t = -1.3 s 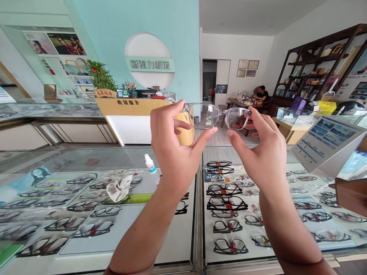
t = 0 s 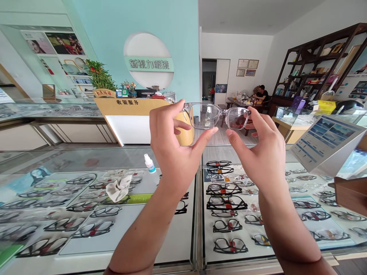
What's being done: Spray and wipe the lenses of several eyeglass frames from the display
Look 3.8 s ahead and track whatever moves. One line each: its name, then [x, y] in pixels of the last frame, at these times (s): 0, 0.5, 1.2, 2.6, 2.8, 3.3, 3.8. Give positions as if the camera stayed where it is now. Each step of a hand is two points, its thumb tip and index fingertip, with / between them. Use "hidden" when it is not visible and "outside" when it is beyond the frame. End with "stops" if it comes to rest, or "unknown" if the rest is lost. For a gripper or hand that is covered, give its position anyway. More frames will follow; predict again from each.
clear-framed eyeglasses: [220, 117] [220, 116] [218, 112] [222, 115] [219, 115] [218, 119] [203, 156]
left hand: [216, 130]/[186, 103] [213, 128]/[185, 103] [207, 124]/[186, 104] [214, 128]/[191, 101] [211, 127]/[191, 101] [212, 129]/[187, 102] [198, 159]/[182, 143]
right hand: [229, 131]/[240, 107] [230, 131]/[241, 103] [237, 130]/[254, 88] [258, 111]/[250, 106] [258, 114]/[252, 108] [263, 120]/[254, 115] [228, 157]/[223, 153]

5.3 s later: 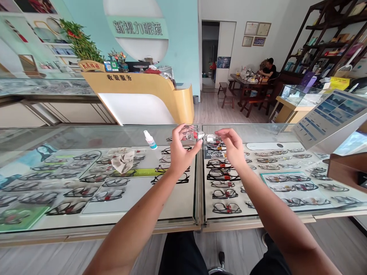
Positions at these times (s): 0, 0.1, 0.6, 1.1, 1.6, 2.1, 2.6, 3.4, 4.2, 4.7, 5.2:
clear-framed eyeglasses: [203, 138] [204, 139] [211, 143] [213, 135] [205, 137] [175, 143] [177, 146] [178, 147] [174, 145] stops
black round-framed eyeglasses: [171, 139] [171, 139] [171, 139] [171, 139] [171, 139] [171, 139] [171, 139] [171, 139] [177, 142] [174, 135] [206, 138]
left hand: [200, 141]/[187, 125] [202, 143]/[190, 125] [205, 148]/[198, 128] [203, 143]/[204, 146] [199, 138]/[199, 140] [173, 140]/[176, 139] [177, 143]/[180, 142] [178, 142]/[181, 140] [182, 140]/[185, 145] [185, 135]/[183, 133] [212, 148]/[215, 138]
right hand: [222, 135]/[217, 135] [217, 137]/[213, 137] [210, 145]/[207, 149] [214, 138]/[211, 141] [203, 151]/[198, 148] [210, 146]/[208, 150] [207, 149]/[206, 153] [205, 150]/[205, 155] [204, 150]/[203, 155] [206, 148]/[204, 153] [212, 140]/[214, 145]

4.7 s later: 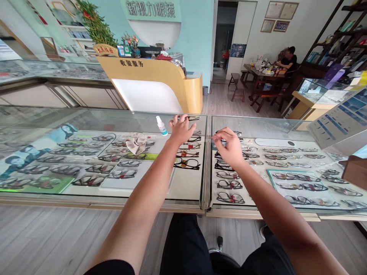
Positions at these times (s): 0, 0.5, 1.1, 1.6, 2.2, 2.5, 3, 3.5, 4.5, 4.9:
black round-framed eyeglasses: [189, 118] [227, 119] [224, 124] [240, 116] [233, 113] [231, 114] [223, 115] [224, 119] [225, 118] [228, 108]
left hand: [194, 124]/[193, 122] [222, 137]/[225, 128] [215, 132]/[213, 130] [219, 132]/[215, 133] [216, 128]/[214, 129] [215, 128]/[213, 129] [211, 124]/[210, 126] [213, 128]/[210, 130] [214, 129]/[212, 130] [208, 123]/[205, 125]
right hand: [215, 138]/[213, 142] [222, 130]/[224, 135] [223, 132]/[224, 134] [222, 130]/[223, 132] [217, 132]/[217, 136] [217, 132]/[217, 136] [230, 126]/[229, 129] [243, 121]/[241, 122] [229, 136]/[233, 116] [226, 138]/[226, 121]

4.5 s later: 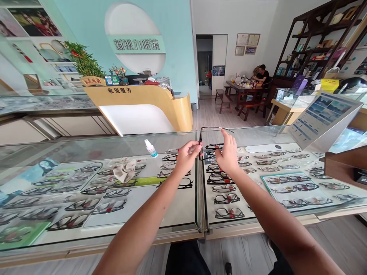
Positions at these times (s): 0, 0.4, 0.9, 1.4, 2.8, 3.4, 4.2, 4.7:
black round-framed eyeglasses: [202, 141] [195, 139] [207, 146] [206, 144] [213, 144] [210, 143] [209, 145] [215, 141]
small white spray bottle: [151, 148] [151, 148] [151, 148] [151, 148] [154, 140] [182, 149] [188, 146] [192, 147]
left hand: [202, 146]/[201, 146] [196, 141]/[195, 142] [207, 151]/[206, 151] [207, 151]/[205, 150] [166, 140]/[161, 137] [173, 128]/[187, 149] [194, 142]/[194, 150] [195, 143]/[195, 151]
right hand: [219, 149]/[219, 131] [216, 151]/[213, 136] [203, 157]/[201, 152] [202, 154]/[202, 152] [209, 146]/[205, 151] [208, 146]/[204, 154] [209, 144]/[202, 153] [215, 139]/[208, 144]

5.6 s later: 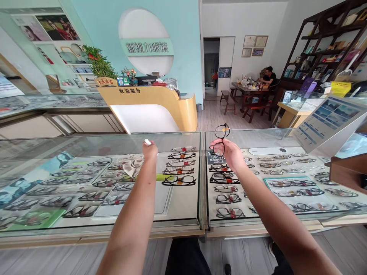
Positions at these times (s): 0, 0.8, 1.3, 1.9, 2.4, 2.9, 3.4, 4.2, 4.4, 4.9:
black round-framed eyeglasses: [220, 141] [221, 141] [220, 142] [219, 142] [218, 142] [215, 146] [222, 142] [214, 150] stops
off-white cleaning cloth: [132, 167] [132, 167] [125, 159] [114, 147] [177, 146] [192, 156] [202, 158] [198, 172] stops
right hand: [222, 138]/[215, 144] [222, 140]/[216, 145] [222, 141]/[216, 146] [220, 142]/[215, 147] [222, 140]/[217, 144] [218, 144]/[215, 148] [224, 141]/[220, 146] [218, 150]/[217, 160] stops

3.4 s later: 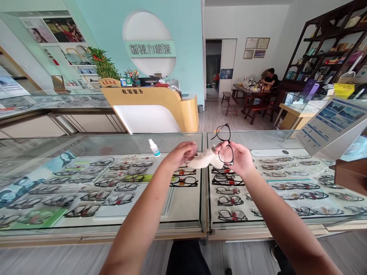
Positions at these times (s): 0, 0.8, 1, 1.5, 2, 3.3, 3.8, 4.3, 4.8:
black round-framed eyeglasses: [225, 143] [217, 151] [218, 151] [217, 151] [217, 150] [215, 150] [212, 149] stops
off-white cleaning cloth: [205, 159] [201, 174] [202, 174] [203, 173] [200, 170] [195, 149] [200, 145] [206, 142] [206, 147]
left hand: [198, 148]/[190, 155] [211, 156]/[209, 162] unknown
right hand: [227, 142]/[223, 147] [221, 151]/[220, 161] [221, 152]/[219, 162] [221, 152]/[218, 162] [221, 152]/[218, 162] [217, 151]/[211, 161] [213, 150]/[207, 157] [211, 151]/[208, 158] [211, 154]/[206, 164]

